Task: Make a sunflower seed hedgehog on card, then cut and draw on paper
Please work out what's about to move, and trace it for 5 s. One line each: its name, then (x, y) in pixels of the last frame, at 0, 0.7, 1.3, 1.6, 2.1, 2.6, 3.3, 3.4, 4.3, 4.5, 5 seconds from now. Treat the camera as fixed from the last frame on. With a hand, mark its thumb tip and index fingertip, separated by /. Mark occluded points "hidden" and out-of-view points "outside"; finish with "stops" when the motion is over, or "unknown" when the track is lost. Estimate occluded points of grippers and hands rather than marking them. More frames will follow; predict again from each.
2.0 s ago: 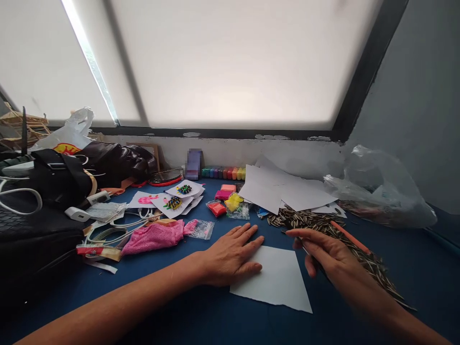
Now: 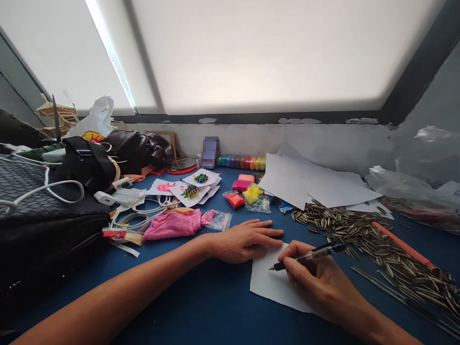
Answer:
small torn white paper: (285, 277) (285, 277) (299, 283) (301, 284) (296, 286) (290, 281) (286, 282) stops
black and clear pen: (308, 257) (315, 256) (332, 264) (340, 262) (333, 266) (328, 266) (309, 257) (309, 259) (305, 260) stops
left hand: (266, 252)/(289, 247) (272, 301)/(296, 246) (287, 323)/(297, 244) (286, 323)/(302, 247) (280, 285)/(291, 243) (268, 247)/(285, 246) (262, 286)/(287, 244) (261, 292)/(289, 245) unknown
right hand: (280, 255)/(284, 273) (285, 254)/(292, 275) (301, 259)/(307, 277) (308, 255)/(314, 276) (304, 258)/(312, 282) (295, 263)/(291, 271) (282, 255)/(282, 263) (281, 256)/(283, 263) (280, 258)/(279, 265) stops

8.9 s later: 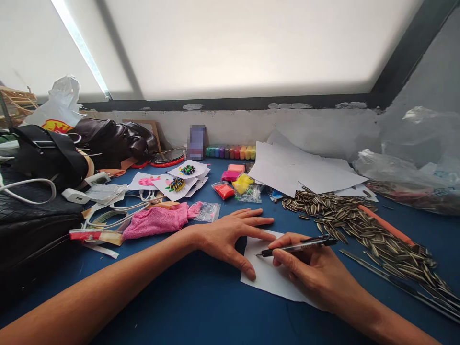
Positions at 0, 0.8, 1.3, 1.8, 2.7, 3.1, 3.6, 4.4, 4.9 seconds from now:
black and clear pen: (296, 247) (301, 248) (304, 248) (306, 247) (308, 248) stops
right hand: (273, 249)/(271, 255) (277, 249)/(276, 255) (280, 250)/(278, 258) (281, 247)/(280, 257) (282, 249)/(282, 260) (283, 250)/(281, 259) (284, 249)/(281, 259) stops

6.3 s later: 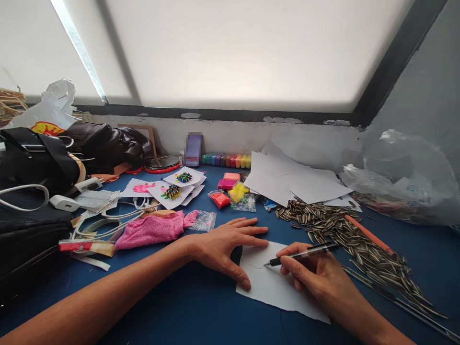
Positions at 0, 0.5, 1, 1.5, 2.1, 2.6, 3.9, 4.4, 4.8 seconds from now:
black and clear pen: (301, 255) (302, 254) (304, 253) (304, 253) (308, 253) (310, 253) (321, 257) stops
right hand: (277, 253)/(276, 263) (280, 252)/(278, 261) (279, 250)/(277, 262) (281, 248)/(279, 261) (282, 249)/(282, 262) (283, 248)/(285, 264) (292, 251)/(296, 268) (292, 251)/(296, 267) (294, 254)/(294, 265)

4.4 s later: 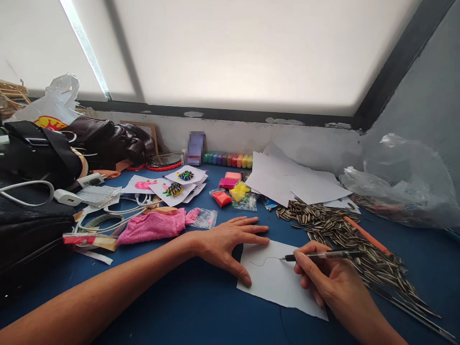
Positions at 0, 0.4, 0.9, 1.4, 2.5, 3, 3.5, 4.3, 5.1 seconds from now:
black and clear pen: (321, 256) (323, 258) (325, 259) (328, 260) (335, 264) (339, 267) (341, 268) (343, 270) (345, 271)
right hand: (293, 249)/(296, 266) (294, 252)/(294, 263) (295, 253)/(296, 266) (296, 251)/(299, 268) (302, 256)/(310, 277) (307, 260)/(311, 280) (307, 261)/(313, 281) (307, 268)/(317, 285) (308, 264)/(318, 288)

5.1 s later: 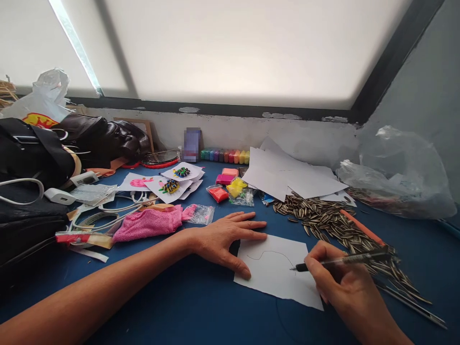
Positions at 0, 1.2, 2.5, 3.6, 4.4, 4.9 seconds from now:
black and clear pen: (340, 262) (289, 272) (310, 270) (330, 259) stops
right hand: (304, 256)/(313, 278) (266, 264)/(256, 262) (284, 264)/(281, 280) (306, 259)/(312, 279) (307, 261)/(314, 279) (307, 263)/(313, 279)

